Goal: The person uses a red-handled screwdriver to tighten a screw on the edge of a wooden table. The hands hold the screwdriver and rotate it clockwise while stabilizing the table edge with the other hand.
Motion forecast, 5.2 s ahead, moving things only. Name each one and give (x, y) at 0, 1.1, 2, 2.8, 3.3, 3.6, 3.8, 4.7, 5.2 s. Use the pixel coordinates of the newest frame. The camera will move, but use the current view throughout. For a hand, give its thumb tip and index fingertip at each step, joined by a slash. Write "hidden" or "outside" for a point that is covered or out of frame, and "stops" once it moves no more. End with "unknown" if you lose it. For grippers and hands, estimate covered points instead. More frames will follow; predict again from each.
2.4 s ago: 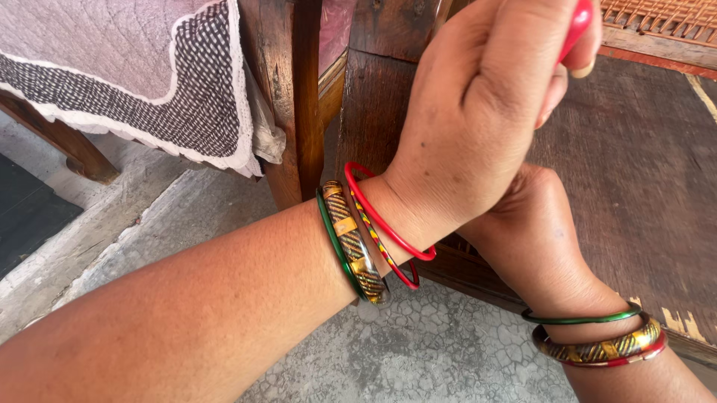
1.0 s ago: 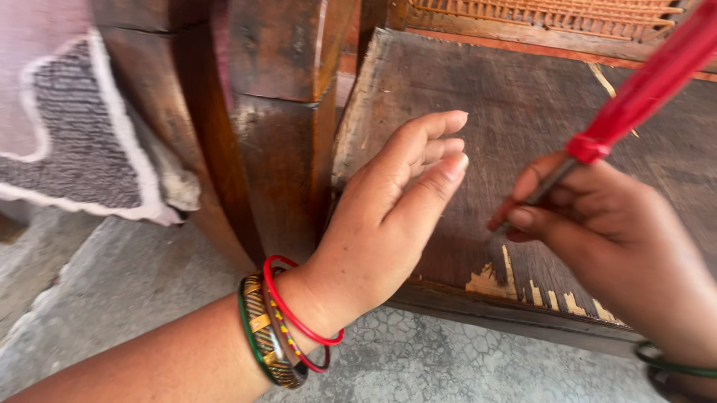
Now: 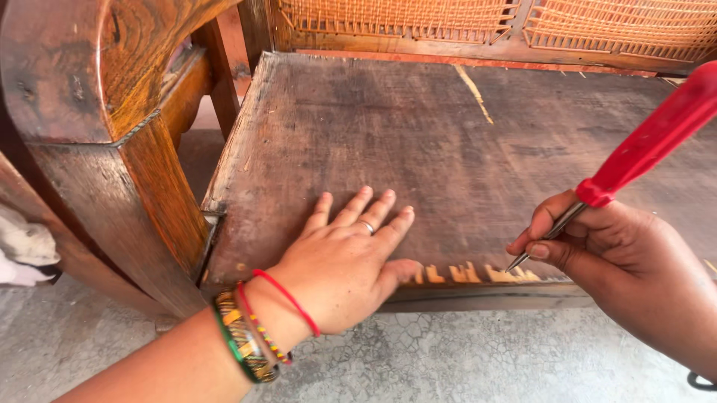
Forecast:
red-handled screwdriver: (616, 170) (630, 169) (604, 188) (667, 129) (641, 134) (605, 133) (622, 126) (655, 147) (656, 132)
left hand: (418, 267)/(406, 205) (524, 313)/(533, 235) (602, 231)/(606, 215) outside (681, 185)/outside (656, 161)/(710, 70) (678, 160)/outside (710, 182)/outside outside
right hand: (538, 251)/(531, 240) (547, 256)/(546, 247) (541, 265)/(537, 242) (529, 260)/(514, 245) (516, 262)/(514, 244) (534, 263)/(515, 252) (539, 253)/(525, 249) (534, 257)/(521, 246) (535, 269)/(517, 246)

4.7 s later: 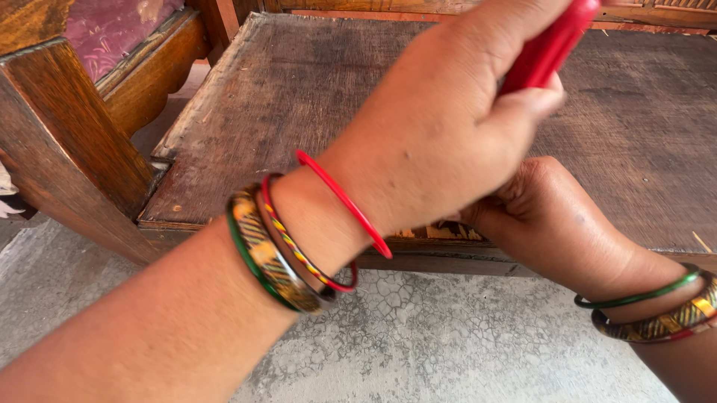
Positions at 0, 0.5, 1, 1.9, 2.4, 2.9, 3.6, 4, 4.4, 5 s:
red-handled screwdriver: (529, 73) (531, 59) (548, 66) (522, 47) (531, 53) (520, 55) (547, 63) (517, 82) (554, 95) (512, 101)
left hand: (548, 91)/outside (573, 90)/(558, 35) (600, 116)/(600, 34) (608, 68)/(541, 50) (599, 96)/(599, 22) (562, 81)/outside (598, 90)/outside (563, 100)/outside (572, 131)/outside (540, 126)/(549, 1)
right hand: (454, 208)/(445, 199) (452, 219)/(439, 199) (446, 214)/(435, 192) (444, 218)/(442, 211) (448, 213)/(434, 200) (449, 213)/(439, 201) (449, 213)/(442, 201) (459, 213)/(443, 198) (459, 206)/(459, 172) (462, 209)/(447, 202)

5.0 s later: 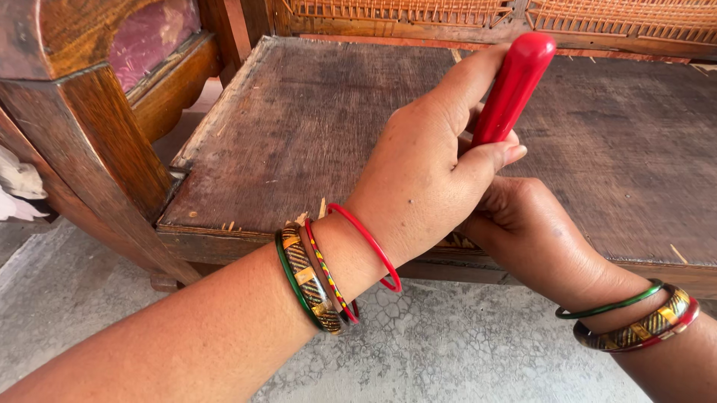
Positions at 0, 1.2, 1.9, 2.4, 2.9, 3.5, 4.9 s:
red-handled screwdriver: (495, 123) (505, 118) (494, 126) (482, 123) (491, 117) (486, 128) (477, 134)
left hand: (516, 147)/(519, 44) (515, 141)/(525, 30) (518, 162)/(526, 12) (509, 148)/outside (501, 144)/(505, 12) (497, 147)/(520, 26) (506, 157)/(496, 63)
right hand: (454, 220)/(441, 213) (456, 218)/(442, 215) (437, 225)/(427, 202) (446, 216)/(435, 204) (446, 212)/(435, 201) (445, 220)/(435, 209) (451, 212)/(436, 201)

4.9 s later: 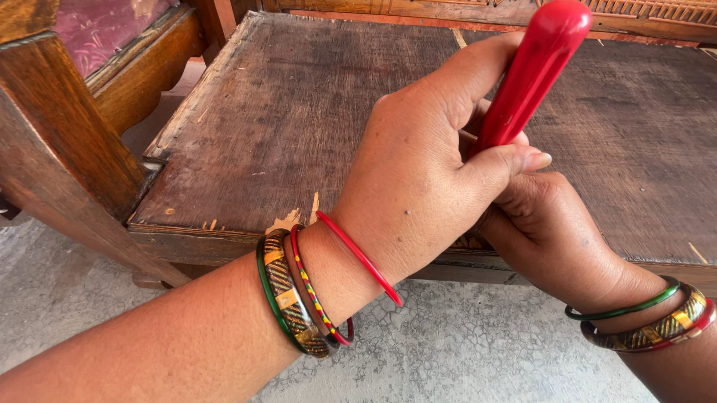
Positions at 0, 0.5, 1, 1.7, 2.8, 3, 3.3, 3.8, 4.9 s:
red-handled screwdriver: (502, 125) (502, 122) (496, 124) (518, 124) (504, 129) (497, 122) (518, 132) (506, 116) (512, 123)
left hand: (543, 155)/(539, 41) (541, 149)/(542, 53) (511, 159)/(553, 52) (529, 155)/(575, 71) (500, 155)/(541, 103) (537, 154)/(535, 104) (541, 170)/(548, 109) (535, 149)/(524, 105) (549, 167)/(553, 94)
right hand: (464, 211)/(448, 199) (464, 209)/(449, 202) (455, 220)/(444, 197) (461, 212)/(450, 197) (459, 217)/(447, 208) (455, 210)/(449, 206) (453, 214)/(442, 198) (462, 211)/(447, 197) (450, 213)/(442, 194)

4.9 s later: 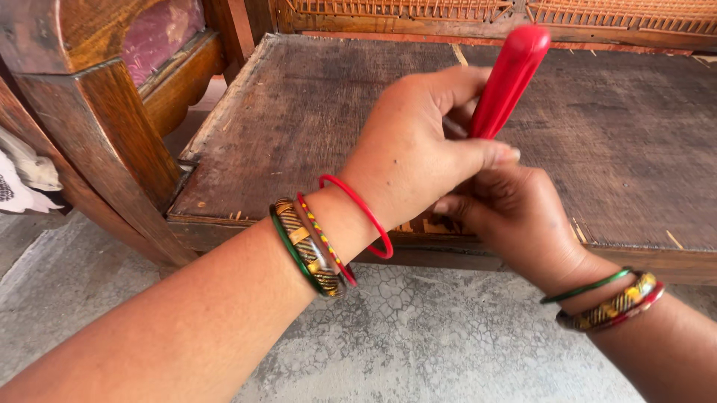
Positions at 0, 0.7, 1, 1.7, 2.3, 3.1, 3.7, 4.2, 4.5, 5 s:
red-handled screwdriver: (487, 121) (480, 115) (478, 115) (474, 135) (499, 122) (489, 110) (494, 119) (489, 120) (471, 122) (498, 112)
left hand: (515, 156)/(516, 94) (505, 140)/(501, 94) (504, 138)/(495, 92) (492, 168)/(521, 123) (524, 155)/(510, 124) (514, 135)/(505, 98) (513, 140)/(508, 96) (508, 142)/(508, 100) (491, 140)/(495, 100) (522, 141)/(528, 82)
right hand: (440, 203)/(433, 188) (446, 203)/(436, 188) (445, 203)/(437, 189) (439, 216)/(434, 196) (453, 211)/(439, 193) (443, 200)/(436, 190) (446, 203)/(436, 194) (440, 210)/(433, 197) (441, 209)/(438, 201) (455, 194)/(446, 183)

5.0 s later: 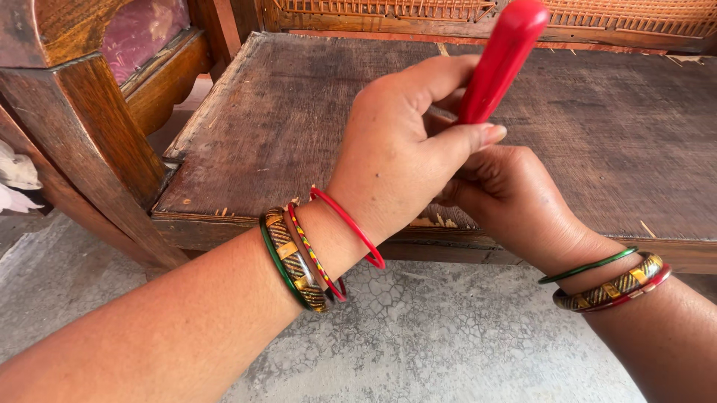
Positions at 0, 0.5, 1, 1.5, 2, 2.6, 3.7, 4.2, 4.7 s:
red-handled screwdriver: (476, 107) (467, 115) (471, 122) (453, 116) (463, 120) (470, 130) (472, 101) (462, 101) (472, 119)
left hand: (497, 134)/(500, 78) (484, 131)/(491, 86) (474, 145)/(488, 86) (490, 142)/(476, 79) (488, 137)/(489, 58) (458, 165)/(510, 99) (494, 121)/(491, 56) (469, 113)/(475, 67) (472, 131)/(499, 76)
right hand: (439, 188)/(431, 178) (433, 198)/(420, 183) (430, 201)/(421, 183) (429, 200)/(421, 179) (434, 200)/(425, 190) (422, 210)/(419, 196) (426, 199)/(419, 190) (428, 200)/(423, 192) (422, 211)/(414, 190)

